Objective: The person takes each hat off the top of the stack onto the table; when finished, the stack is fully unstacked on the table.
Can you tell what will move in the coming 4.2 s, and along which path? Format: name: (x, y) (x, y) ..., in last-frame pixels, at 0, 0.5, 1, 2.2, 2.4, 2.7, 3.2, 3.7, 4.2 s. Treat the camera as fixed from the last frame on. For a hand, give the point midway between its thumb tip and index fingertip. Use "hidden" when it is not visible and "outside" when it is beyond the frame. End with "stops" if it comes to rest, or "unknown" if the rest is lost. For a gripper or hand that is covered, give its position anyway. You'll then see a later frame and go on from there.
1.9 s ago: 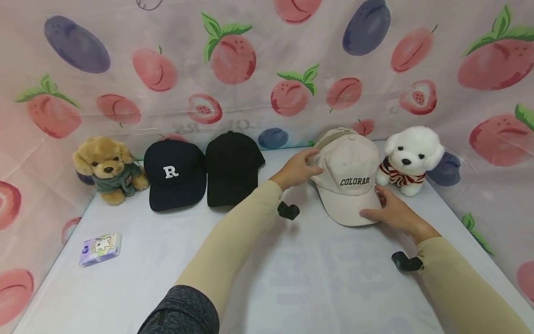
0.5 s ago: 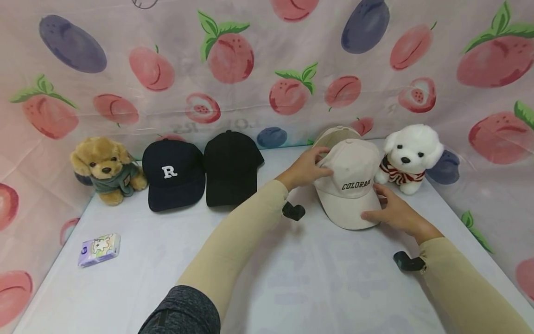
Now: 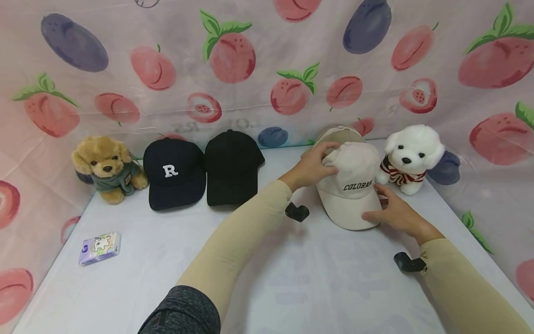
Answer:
white COLORADO baseball cap: (352, 184) (352, 185) (352, 185) (340, 186) (334, 185) (323, 185) (300, 189) (278, 196) (259, 200)
left hand: (339, 157) (342, 160) (342, 158) (327, 156) (318, 155) (305, 155) (281, 156) (263, 159) (239, 163)
right hand: (369, 198) (369, 198) (368, 197) (360, 192) (355, 191) (347, 191) (324, 194) (307, 199) (291, 204)

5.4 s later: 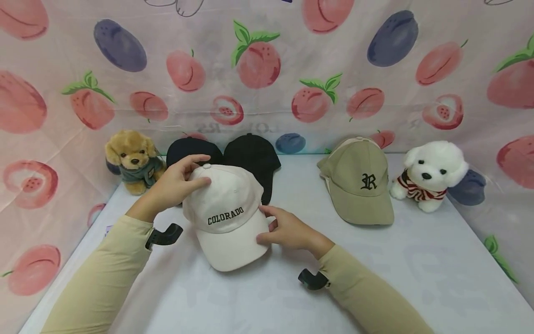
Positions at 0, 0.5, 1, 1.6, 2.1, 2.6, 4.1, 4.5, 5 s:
white COLORADO baseball cap: (225, 215) (214, 219) (201, 220) (188, 218) (179, 218) (173, 220) stops
left hand: (212, 167) (199, 172) (189, 175) (181, 173) (176, 173) (174, 175) (164, 167) (176, 165) (210, 175)
right hand: (259, 222) (246, 226) (233, 231) (219, 235) (208, 237) (200, 242) (195, 248) (214, 242) (251, 232)

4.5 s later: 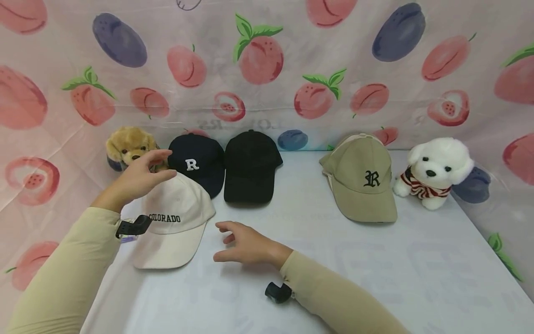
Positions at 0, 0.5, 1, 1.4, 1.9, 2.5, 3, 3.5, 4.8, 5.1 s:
left hand: (178, 162) (212, 172) (243, 180) (263, 183) (289, 182) (320, 174) (330, 170) (340, 170) (341, 164) (346, 162)
right hand: (216, 240) (253, 230) (293, 224) (328, 218) (368, 211) (388, 204) (387, 202) stops

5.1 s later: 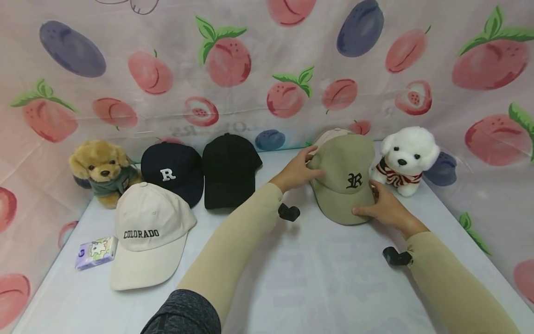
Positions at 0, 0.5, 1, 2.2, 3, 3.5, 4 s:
khaki baseball cap with gothic R: (344, 179) (344, 181) (338, 184) (305, 191) (275, 204) (255, 210) (244, 214)
left hand: (322, 158) (328, 158) (322, 152) (285, 156) (251, 168) (230, 173) (225, 171)
right hand: (361, 193) (359, 192) (359, 193) (330, 197) (304, 210) (287, 219) (275, 224)

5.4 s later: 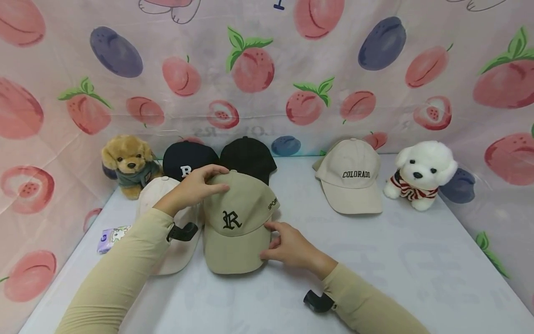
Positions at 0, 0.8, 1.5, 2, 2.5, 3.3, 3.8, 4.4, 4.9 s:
khaki baseball cap with gothic R: (237, 221) (229, 223) (223, 223) (219, 226) stops
left hand: (231, 180) (223, 182) (215, 182) (210, 184) (213, 188) (215, 189) (219, 179) (256, 168) (291, 171)
right hand: (264, 238) (256, 240) (249, 240) (244, 243) (245, 247) (245, 248) (271, 236) (329, 216) (354, 209)

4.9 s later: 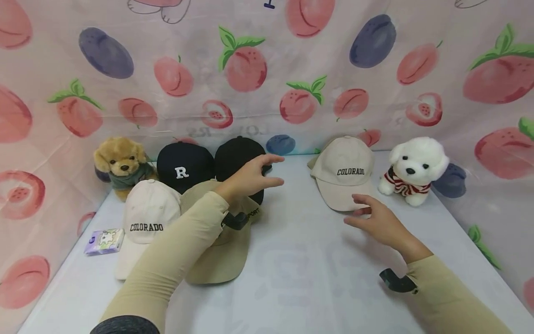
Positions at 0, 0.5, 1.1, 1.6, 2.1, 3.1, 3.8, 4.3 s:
left hand: (285, 169) (303, 171) (313, 174) (317, 175) (317, 176) (317, 175) (325, 166) (329, 160)
right hand: (349, 206) (362, 199) (367, 201) (366, 199) (363, 199) (368, 202) stops

